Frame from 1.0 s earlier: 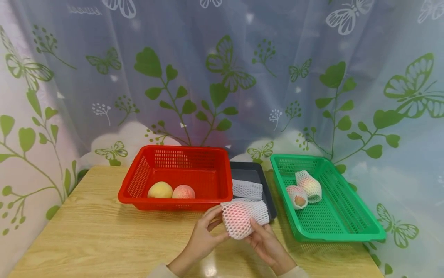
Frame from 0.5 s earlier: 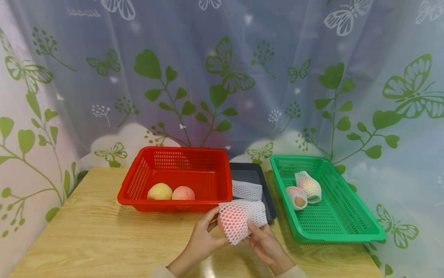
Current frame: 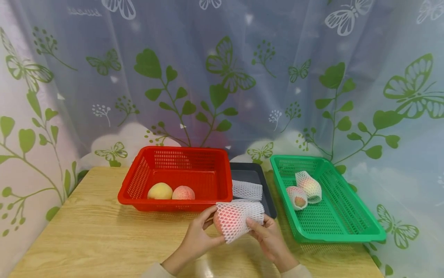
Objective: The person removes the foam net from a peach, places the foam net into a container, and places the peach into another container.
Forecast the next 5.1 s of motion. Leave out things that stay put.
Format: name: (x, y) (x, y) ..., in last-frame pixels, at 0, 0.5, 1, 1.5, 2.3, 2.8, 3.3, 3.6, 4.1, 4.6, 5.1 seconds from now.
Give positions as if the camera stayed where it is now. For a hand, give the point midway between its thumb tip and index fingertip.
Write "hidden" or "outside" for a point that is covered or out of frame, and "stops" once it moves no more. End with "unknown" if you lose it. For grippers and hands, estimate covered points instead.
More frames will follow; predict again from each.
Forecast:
pink and yellow peach: (227, 221) (218, 212) (206, 191) (200, 183) (205, 188) (207, 192) (206, 191) (206, 191) (209, 192) stops
white foam net: (241, 219) (250, 209) (259, 195) (254, 191) (247, 196) stops
left hand: (225, 216) (219, 207) (207, 188) (203, 179) (208, 184) (210, 188) (210, 187) (210, 186) (210, 186) (210, 187) (213, 183)
right hand: (247, 214) (258, 204) (265, 193) (259, 189) (252, 194) (253, 195) (253, 195) (253, 195) (254, 194) (257, 192) (261, 184)

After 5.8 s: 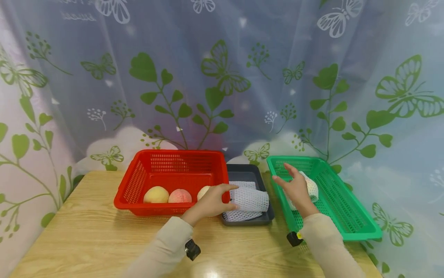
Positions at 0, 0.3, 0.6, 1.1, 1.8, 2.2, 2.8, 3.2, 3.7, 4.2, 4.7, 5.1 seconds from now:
pink and yellow peach: (294, 199) (294, 199) (294, 199) (294, 199) (293, 196) (293, 196) (293, 196) (294, 191) (294, 184) (288, 182) (270, 200) (250, 218)
white foam net: (293, 197) (293, 197) (293, 197) (293, 197) (294, 198) (293, 198) (294, 198) (294, 193) (295, 185) (289, 184) (270, 201) (250, 222)
left hand: (238, 194) (256, 200) (274, 207) (288, 215) (289, 217) (288, 217) (289, 217) (288, 218) (280, 212) (264, 198) (245, 198) (232, 211)
right hand: (277, 167) (286, 167) (292, 169) (290, 180) (284, 189) (284, 190) (285, 190) (286, 183) (289, 176) (284, 174) (267, 189) (250, 207)

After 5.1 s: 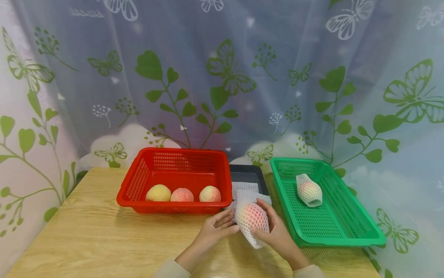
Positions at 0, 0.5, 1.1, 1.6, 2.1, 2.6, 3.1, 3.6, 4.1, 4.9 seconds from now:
pink and yellow peach: (253, 219) (237, 241) (232, 237) (233, 236) (232, 237) (231, 235) (230, 236) (227, 235) stops
white foam net: (253, 223) (238, 245) (233, 240) (234, 239) (233, 240) (233, 239) (232, 239) stops
left hand: (235, 212) (226, 229) (223, 232) (223, 231) (223, 231) (223, 230) (219, 229) (215, 225) (215, 220) (204, 211)
right hand: (253, 209) (236, 232) (235, 227) (236, 226) (235, 224) (236, 224) (235, 224) (234, 224) (235, 220) (257, 206)

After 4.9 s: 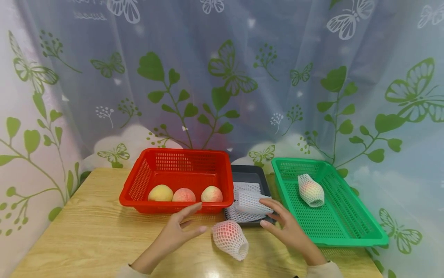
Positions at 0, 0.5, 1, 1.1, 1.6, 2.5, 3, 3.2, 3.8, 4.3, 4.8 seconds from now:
pink and yellow peach: (228, 236) (228, 236) (228, 236) (228, 236) (228, 236) (230, 235) (229, 235) (229, 235) (242, 223) stops
white foam net: (230, 239) (230, 239) (230, 239) (230, 239) (230, 239) (231, 238) (230, 237) (230, 236) (244, 224) stops
left hand: (205, 211) (194, 213) (198, 214) (201, 215) (215, 218) (225, 223) (226, 223) (227, 223) (227, 214) (223, 212) (228, 217)
right hand: (259, 206) (264, 211) (262, 211) (259, 212) (243, 218) (230, 226) (229, 227) (229, 229) (243, 217) (248, 215) (247, 217)

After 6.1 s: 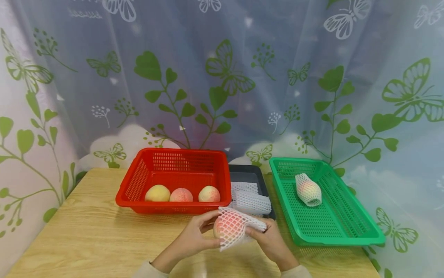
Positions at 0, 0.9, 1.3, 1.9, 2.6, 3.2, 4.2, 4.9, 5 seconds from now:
pink and yellow peach: (229, 228) (222, 220) (208, 202) (190, 174) (194, 175) (195, 184) stops
white foam net: (238, 226) (241, 217) (251, 198) (263, 176) (255, 175) (246, 185) (246, 180) (245, 187) (245, 187)
left hand: (225, 222) (221, 214) (207, 196) (191, 170) (196, 171) (198, 179) stops
right hand: (243, 219) (246, 208) (259, 191) (270, 172) (264, 171) (254, 181) (254, 177) (253, 183) (253, 183)

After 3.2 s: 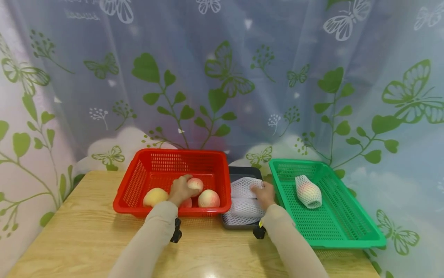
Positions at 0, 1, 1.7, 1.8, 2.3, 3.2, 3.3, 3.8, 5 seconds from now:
left hand: (198, 181) (198, 182) (198, 181) (198, 181) (198, 179) (231, 176) (239, 180) (277, 208) (293, 226)
right hand: (253, 183) (254, 178) (252, 185) (252, 185) (253, 177) (288, 158) (294, 158) (312, 169) (304, 188)

